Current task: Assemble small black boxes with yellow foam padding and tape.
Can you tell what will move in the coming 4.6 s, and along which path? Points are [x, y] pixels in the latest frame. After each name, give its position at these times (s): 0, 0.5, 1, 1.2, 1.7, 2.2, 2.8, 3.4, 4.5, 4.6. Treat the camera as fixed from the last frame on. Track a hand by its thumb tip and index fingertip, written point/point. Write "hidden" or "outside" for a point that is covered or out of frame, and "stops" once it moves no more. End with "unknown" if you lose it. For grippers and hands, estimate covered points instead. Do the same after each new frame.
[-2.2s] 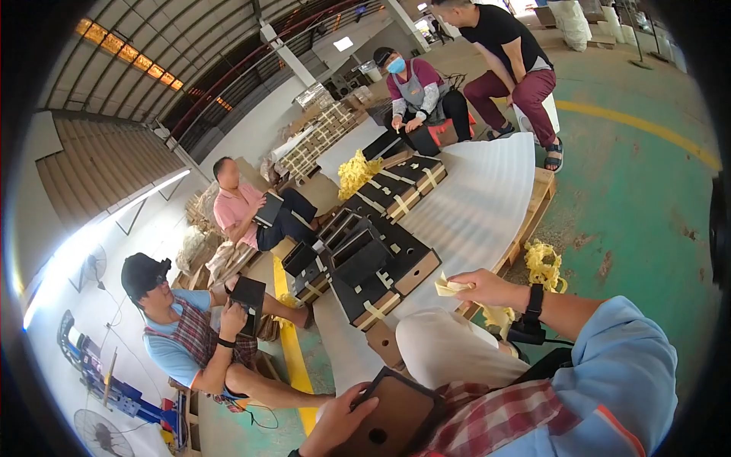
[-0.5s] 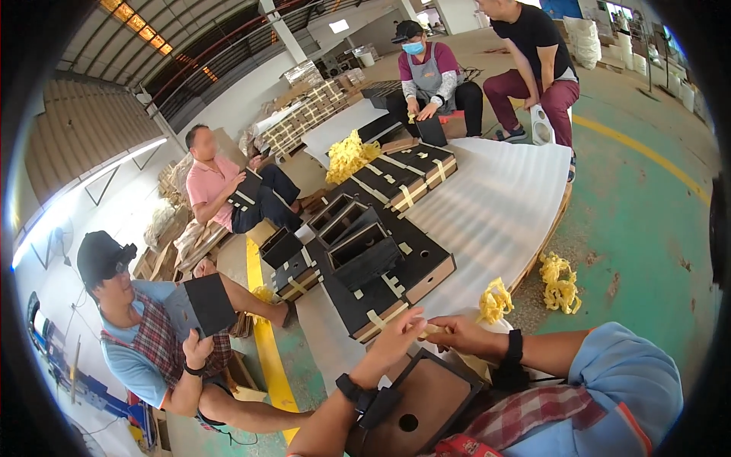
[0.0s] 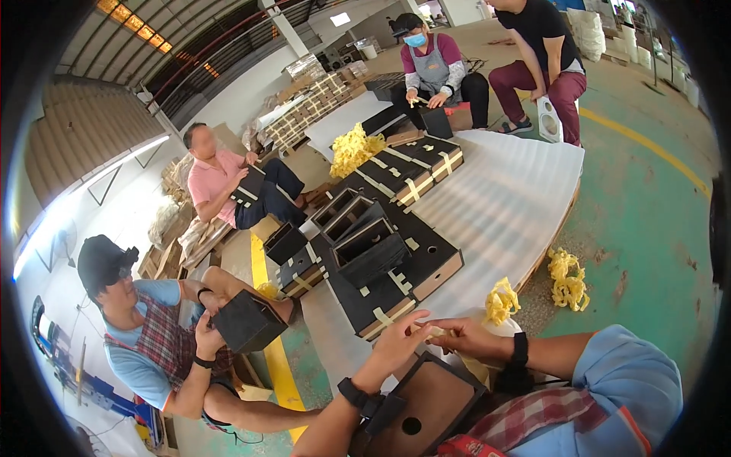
left hand: [430, 328]/[428, 312] [429, 331]/[429, 310] [428, 335]/[430, 312] [429, 335]/[427, 312] [428, 334]/[424, 310] [425, 333]/[425, 321] [423, 333]/[425, 321] [424, 337]/[426, 323] stops
right hand: [434, 342]/[423, 328] [435, 341]/[424, 323] [436, 342]/[426, 321] [436, 340]/[427, 318] [437, 342]/[426, 324] [433, 344]/[425, 328] [435, 341]/[424, 323] [435, 346]/[424, 331] [434, 354]/[420, 332] [445, 331]/[428, 320]

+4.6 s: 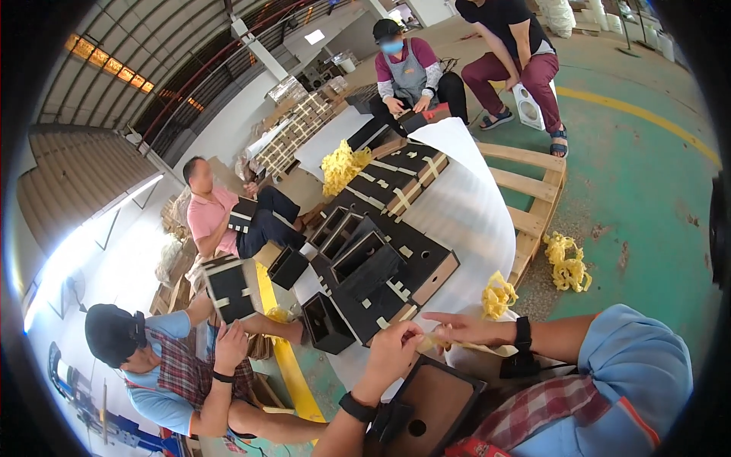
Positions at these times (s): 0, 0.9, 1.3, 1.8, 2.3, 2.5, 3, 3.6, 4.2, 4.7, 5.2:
black wooden box: [429, 409] [429, 409] [429, 409] [429, 409] [423, 429] [421, 432] [432, 403] [442, 392] [419, 392] [448, 405] [448, 405]
brown panel with a round hole: [427, 412] [427, 412] [427, 412] [427, 412] [431, 423] [430, 420] [432, 386] hidden hidden [460, 329] [463, 356]
crumpled piece of masking tape: [432, 342] [430, 327] [436, 318] [464, 292] [471, 317] [450, 371] hidden hidden hidden [489, 323] [474, 339]
left hand: [421, 337]/[418, 332] [416, 327]/[420, 318] [424, 333]/[425, 322] [410, 364]/[414, 347] [397, 417]/[400, 405] [392, 413]/[390, 390] [399, 432]/[400, 403] [449, 355]/[458, 349] [423, 345]/[430, 343] [446, 351]/[434, 306] [449, 367]/[463, 343]
right hand: [438, 332]/[424, 323] [426, 347]/[423, 330] [426, 333]/[412, 316] [458, 299]/[452, 294] [463, 322]/[458, 313] [444, 372]/[438, 362] [444, 446]/[445, 426] [429, 437]/[434, 424] [463, 391]/[466, 380] [484, 329]/[482, 325] [481, 338]/[480, 336]

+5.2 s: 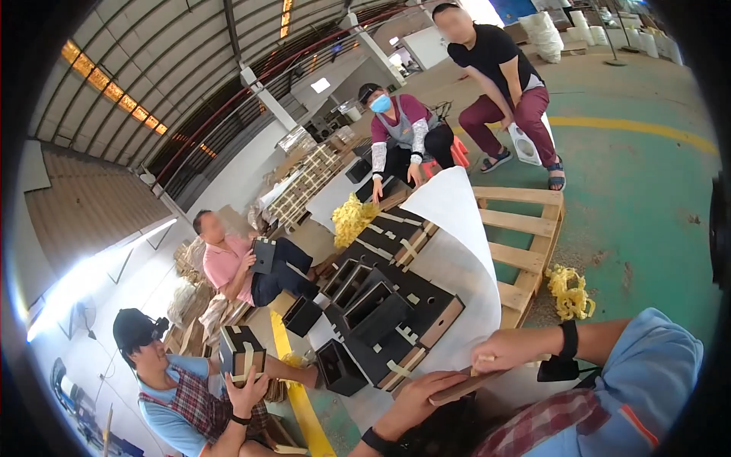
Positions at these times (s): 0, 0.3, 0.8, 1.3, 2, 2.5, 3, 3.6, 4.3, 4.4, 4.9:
black wooden box: [443, 427] [443, 427] [443, 427] [414, 422] [398, 425] [397, 414] [416, 391] [414, 388] [409, 402] [409, 402] [415, 397]
brown panel with a round hole: [466, 386] [480, 371] [431, 346] [342, 359] [397, 400] [423, 384] [424, 379] [420, 386] [415, 396] [415, 394] [403, 390]
crumpled piece of masking tape: [474, 370] [493, 328] [493, 326] [456, 423] [466, 408] [464, 401] [465, 405] [466, 401] [467, 397] [468, 396] [462, 405]
left hand: [452, 396]/[464, 374] [459, 395]/[467, 370] [399, 365]/[402, 357] [323, 386]/[330, 374] [381, 408]/[389, 404] [407, 386]/[400, 378] [439, 392]/[455, 380] [450, 369]/[452, 354] [428, 417]/[450, 398] [428, 416]/[450, 397] [396, 384]/[390, 369]
right hand: [480, 369]/[480, 367] [487, 337]/[487, 333] [486, 331]/[488, 328] [456, 424]/[458, 421] [461, 415]/[463, 412] [459, 408]/[461, 404] [457, 411]/[462, 410] [461, 405]/[466, 405] [461, 404]/[464, 401] [461, 403]/[465, 400] [454, 410]/[457, 407]

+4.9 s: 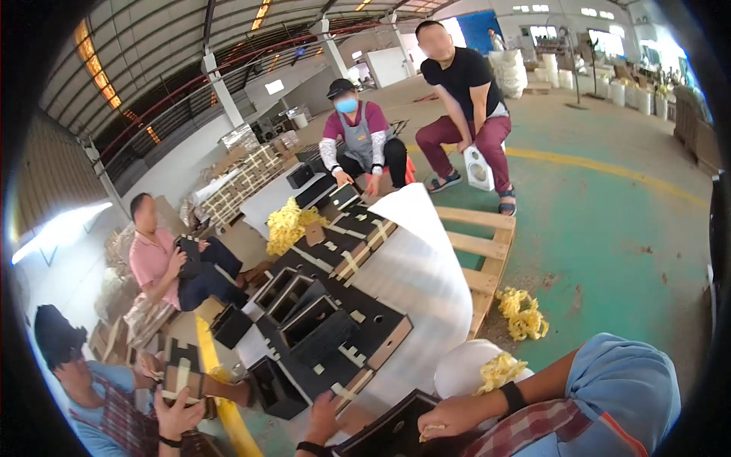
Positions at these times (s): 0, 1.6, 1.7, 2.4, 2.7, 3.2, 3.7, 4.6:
black wooden box: [394, 432] [392, 447] outside [385, 448] outside outside outside [383, 454]
crumpled piece of masking tape: [432, 431] [430, 407] [428, 409] [419, 419] [420, 432] [405, 435] [410, 449] [408, 455]
long crossed strip of masking tape: hidden [421, 452] outside [414, 454] outside outside outside outside
left hand: [345, 411]/[336, 395] [323, 448]/[329, 446] outside [335, 432]/[336, 434] [339, 439]/[335, 440] [350, 441]/[346, 430] [362, 439]/[356, 423] [358, 441]/[355, 423]
right hand: [425, 437]/[425, 433] [434, 408]/[428, 400] [418, 427]/[413, 424] [418, 425]/[414, 421] [419, 436]/[417, 432] [406, 437]/[397, 432] [413, 456]/[406, 453] outside

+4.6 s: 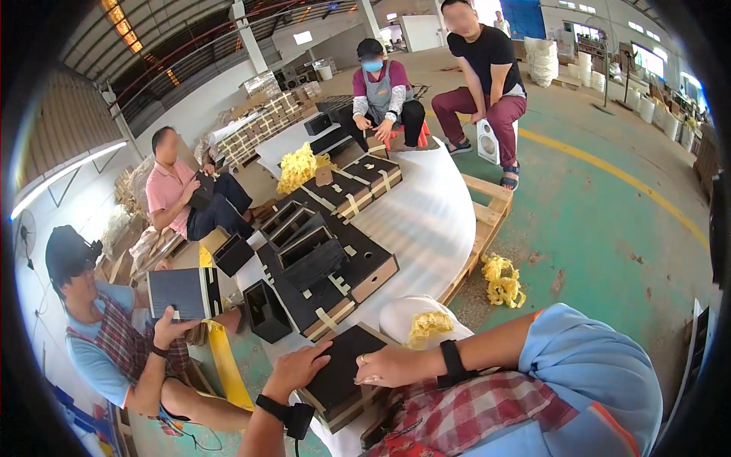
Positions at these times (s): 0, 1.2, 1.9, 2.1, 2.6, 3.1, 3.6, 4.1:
black wooden box: [346, 375] [348, 377] [350, 381] [345, 381] [356, 386] [357, 399] [359, 392] [355, 386]
crumpled piece of masking tape: [368, 378] hidden hidden hidden [386, 336] [361, 372] [354, 379] [358, 382]
long crossed strip of masking tape: [367, 399] [368, 399] [369, 405] [371, 398] [376, 382] [391, 409] [385, 406] [382, 400]
left hand: [327, 360]/[328, 343] [329, 361]/[328, 344] [314, 360]/[309, 359] [301, 364]/[301, 364] [295, 386]/[309, 391] [304, 377]/[312, 387] [332, 371]/[325, 357] [331, 364]/[328, 355]
right hand: [366, 382]/[364, 383] [351, 384]/[348, 382] [357, 392]/[353, 389] [359, 395]/[355, 393] [388, 330]/[381, 329] [356, 375]/[357, 371] [351, 386]/[352, 385] [371, 378]/[361, 379]

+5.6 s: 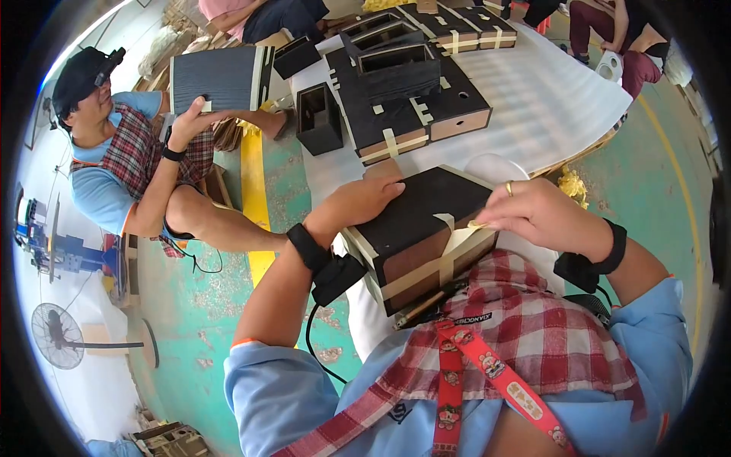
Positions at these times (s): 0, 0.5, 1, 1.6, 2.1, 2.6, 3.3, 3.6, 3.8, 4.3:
black wooden box: [423, 236] [415, 233] [427, 235] [418, 240] [444, 249] [443, 247] [411, 254] [412, 243] [412, 249] [440, 249]
crumpled piece of masking tape: [476, 224] [484, 190] hidden hidden hidden hidden hidden hidden hidden hidden
long crossed strip of masking tape: [448, 258] [446, 240] [473, 256] [553, 260] [479, 171] [581, 150] [409, 168] [413, 164] [418, 170] [432, 195]
left hand: [398, 186]/[399, 181] [389, 176]/[392, 179] [396, 182]/[394, 184] [379, 224]/[391, 222] [439, 251]/[424, 215] [412, 256]/[404, 205] [396, 218]/[403, 207] [394, 208]/[404, 198] [398, 216]/[403, 205] [427, 238]/[423, 226]
right hand: [498, 232]/[487, 224] [508, 235]/[493, 191] [505, 268]/[501, 262] [592, 267]/[587, 264] [504, 209]/[513, 183] [588, 179]/[582, 163] [446, 192]/[440, 178] [450, 189]/[443, 177] [452, 195]/[447, 183] [469, 213]/[457, 205]

